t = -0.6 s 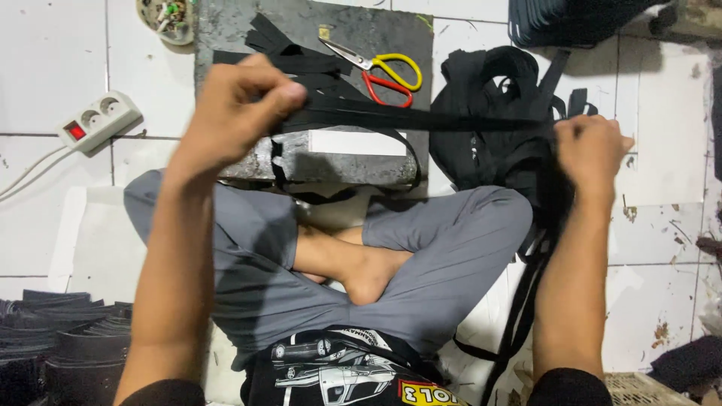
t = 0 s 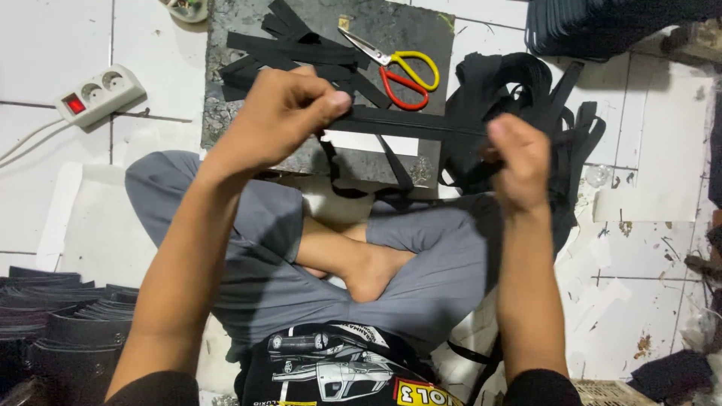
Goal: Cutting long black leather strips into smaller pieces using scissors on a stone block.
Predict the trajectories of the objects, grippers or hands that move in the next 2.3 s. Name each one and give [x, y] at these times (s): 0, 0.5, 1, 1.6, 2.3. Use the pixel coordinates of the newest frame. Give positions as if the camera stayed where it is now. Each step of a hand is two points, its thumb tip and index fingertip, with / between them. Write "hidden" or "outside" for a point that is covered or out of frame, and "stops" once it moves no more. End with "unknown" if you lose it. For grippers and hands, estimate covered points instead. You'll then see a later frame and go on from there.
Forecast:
long black strip: [412, 124] [432, 114] [401, 116] [444, 115] [404, 113]
left hand: [348, 105]/[332, 118] [307, 85]/[297, 95] [358, 106]/[347, 106] [273, 87]/[262, 88] [209, 90]/[211, 91]
right hand: [496, 126]/[496, 145] [586, 120]/[591, 122] [452, 109]/[449, 127] [638, 128]/[634, 146] [581, 154]/[598, 156]

